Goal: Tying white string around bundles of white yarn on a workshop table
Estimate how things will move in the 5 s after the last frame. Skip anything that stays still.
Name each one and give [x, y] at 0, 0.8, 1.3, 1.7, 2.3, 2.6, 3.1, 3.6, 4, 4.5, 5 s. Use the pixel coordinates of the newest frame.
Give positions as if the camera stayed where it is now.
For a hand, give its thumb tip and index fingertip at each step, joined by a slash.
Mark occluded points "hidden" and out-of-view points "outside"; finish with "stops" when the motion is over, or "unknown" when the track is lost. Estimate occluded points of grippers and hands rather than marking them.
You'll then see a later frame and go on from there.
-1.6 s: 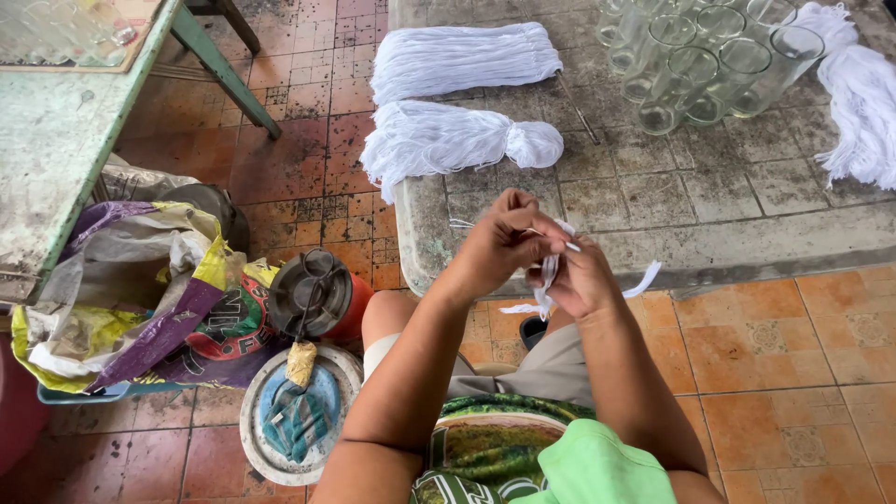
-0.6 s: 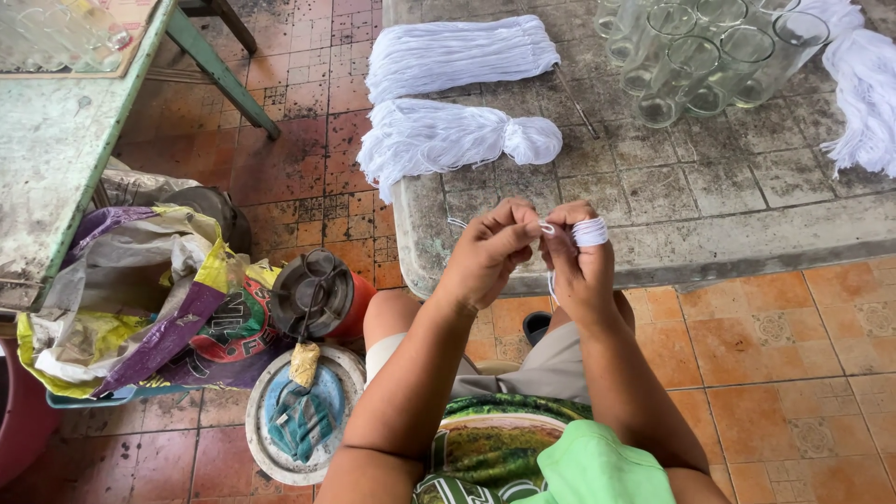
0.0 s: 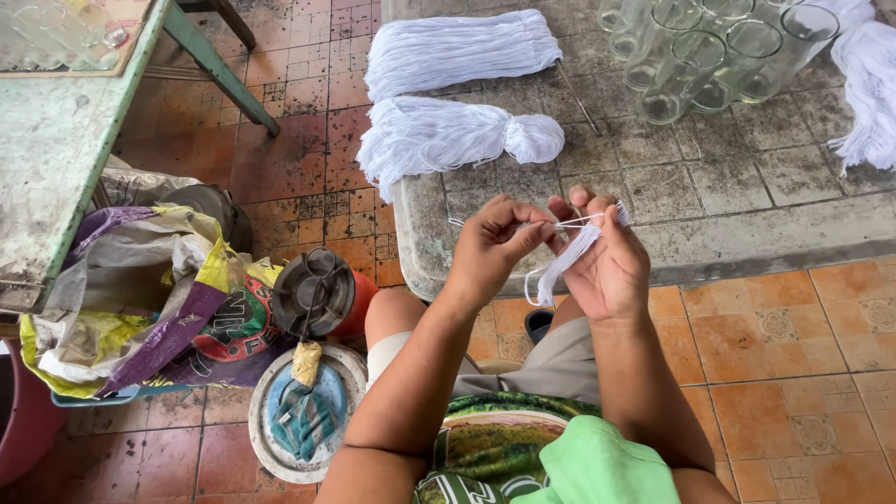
small bunch of white strings: [574, 248] [781, 153] [622, 225] [625, 225] [624, 224] [624, 222] [624, 225] [626, 227] [629, 235] [768, 256] [662, 265]
left hand: [555, 227]/[548, 220] [513, 173]/[515, 166] [516, 170]/[514, 154] [519, 168]/[512, 163] [521, 161]/[520, 154] [514, 166]/[515, 157] [520, 168]/[517, 163] [521, 179]/[518, 174] [521, 169]/[522, 166] [514, 168]/[519, 148] [593, 235]/[606, 237]
right hand: [612, 209]/[598, 228] [733, 124]/[755, 113] [540, 141]/[542, 135] [543, 133]/[547, 133] [541, 132]/[544, 134] [544, 132]/[545, 133] [541, 134]/[544, 134] [544, 136]/[545, 128] [536, 193]/[533, 160] [785, 227]/[789, 226] [645, 205]/[643, 204]

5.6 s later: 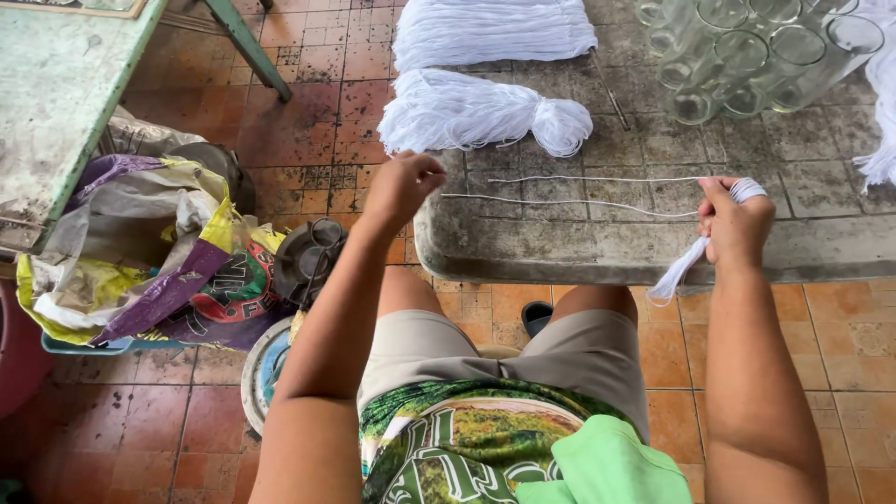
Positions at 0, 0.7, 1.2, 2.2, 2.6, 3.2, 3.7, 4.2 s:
small bunch of white strings: [703, 244] [689, 261] [694, 254] [608, 206] [556, 252] [601, 216] [608, 213] [552, 245]
left hand: [445, 179]/[443, 176] [447, 183]/[435, 192] [450, 198]/[428, 195] [558, 203]/[554, 192] [555, 224]/[558, 220] [543, 200]/[541, 198] [555, 206]/[550, 199] [545, 202]/[549, 194]
right hand: [705, 177]/[708, 186] [676, 191]/[673, 190] [676, 205]/[679, 201] [564, 193]/[561, 190] [549, 219]/[531, 206] [562, 202]/[559, 204] [566, 200]/[563, 204] [565, 237]/[565, 238]

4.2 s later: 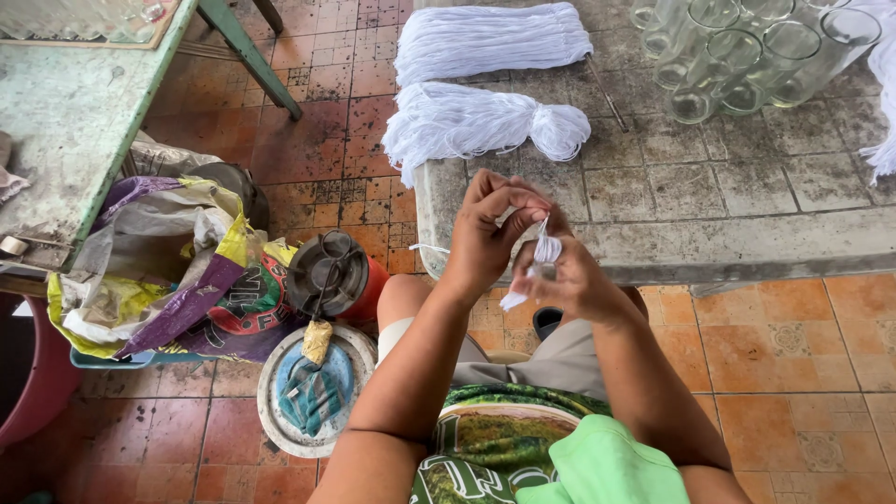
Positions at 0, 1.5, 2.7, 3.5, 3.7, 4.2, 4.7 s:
small bunch of white strings: [546, 252] [612, 169] [848, 227] [689, 212] stops
left hand: [539, 210]/[543, 202] [535, 135]/[535, 131] [586, 99]/[569, 87] [444, 179]/[442, 179] [455, 185]/[454, 182] [508, 216]/[498, 211] [457, 186]/[453, 189]
right hand: [555, 244]/[557, 244] [538, 141]/[547, 124] outside [698, 158]/[697, 165] [706, 157]/[703, 163] [715, 154]/[713, 160] [688, 162]/[688, 165]

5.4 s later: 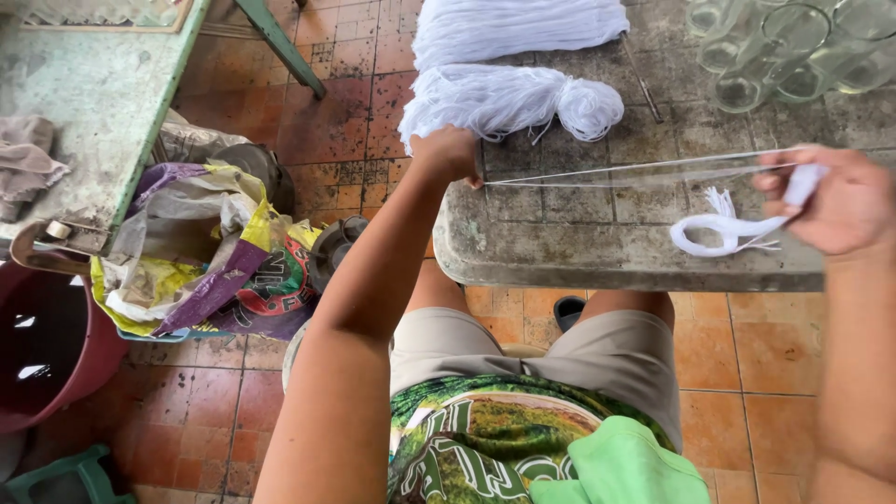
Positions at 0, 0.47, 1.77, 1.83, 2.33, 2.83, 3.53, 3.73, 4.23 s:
small bunch of white strings: [763, 224] [796, 178] [647, 167] [652, 165] [677, 178] [647, 202] [797, 217] [832, 221] [700, 186]
left hand: [480, 190]/[469, 156] [486, 186]/[464, 159] [581, 151]/[578, 144] [580, 147]/[575, 138] [594, 166]/[590, 159] [599, 178]/[599, 165] [573, 162]/[577, 147] [586, 114]/[588, 97] [585, 104]/[577, 96]
right hand: [815, 156]/[797, 162] [844, 96]/[863, 98] [597, 163]/[599, 157] [600, 163]/[605, 159] [611, 165]/[621, 159] [672, 160]/[654, 181] unknown

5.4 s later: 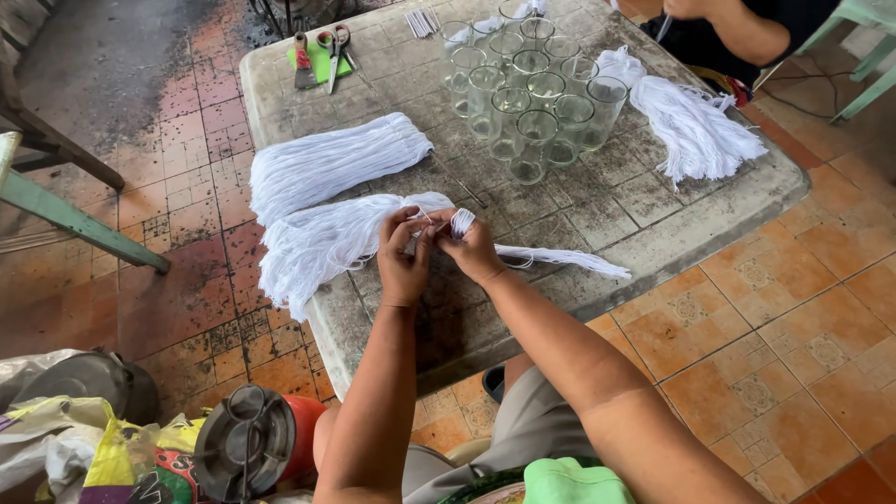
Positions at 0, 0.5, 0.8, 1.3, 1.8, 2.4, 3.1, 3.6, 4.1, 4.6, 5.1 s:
small bunch of white strings: [525, 253] [520, 252] [521, 252] [520, 252] [519, 251] [529, 252] [593, 286] [582, 244] [583, 243] [580, 245] [572, 248]
left hand: [430, 227]/[427, 225] [418, 219]/[419, 223] [421, 221]/[426, 218] [418, 221]/[427, 214] [423, 221]/[429, 220] [418, 217]/[425, 217] [569, 274]/[579, 249] [379, 324]/[376, 320] [356, 328]/[355, 320] [348, 336]/[341, 344] [344, 349]/[341, 352]
right hand: [426, 233]/[427, 222] [427, 226]/[428, 224] [428, 223]/[430, 224] [428, 223]/[429, 224] [429, 224]/[429, 224] [464, 253]/[463, 251] [565, 290]/[564, 289] [556, 236]/[558, 233] [559, 231]/[559, 234] [554, 236]/[553, 238] [544, 241]/[545, 244]

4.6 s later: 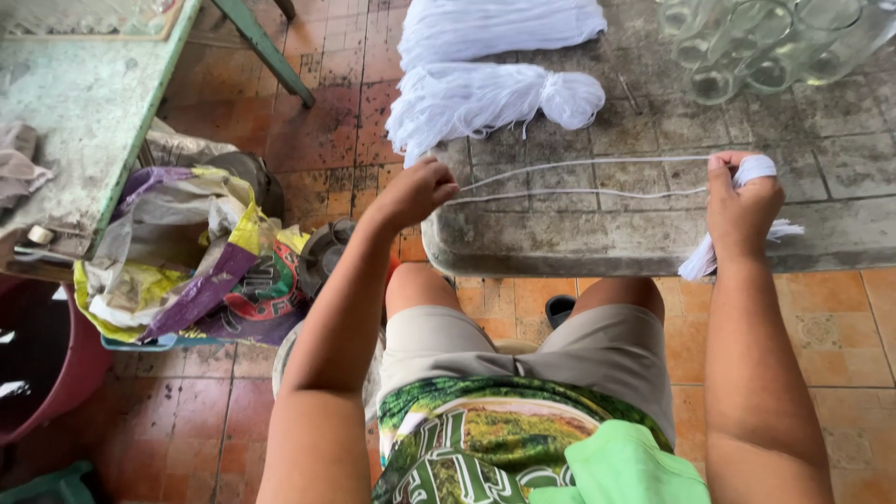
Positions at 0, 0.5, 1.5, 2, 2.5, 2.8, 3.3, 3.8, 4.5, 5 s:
small bunch of white strings: [750, 174] [737, 176] [684, 172] [666, 196] [594, 251] [656, 187] [674, 191] [639, 211] [835, 87] [678, 165]
left hand: [457, 188]/[448, 193] [448, 201]/[444, 203] [531, 166]/[530, 135] [597, 187]/[597, 187] [604, 219]/[600, 222] [591, 167]/[588, 163] [599, 179]/[594, 181] [610, 185]/[602, 181] [554, 122]/[556, 115] [572, 115]/[575, 105]
right hand: [718, 160]/[715, 162] [702, 162]/[702, 167] [630, 174]/[644, 140] [600, 187]/[648, 123] [593, 196]/[582, 207] [605, 180]/[606, 179] [616, 177]/[617, 179] [678, 152]/[656, 189] [799, 51]/outside [594, 116]/[596, 108]

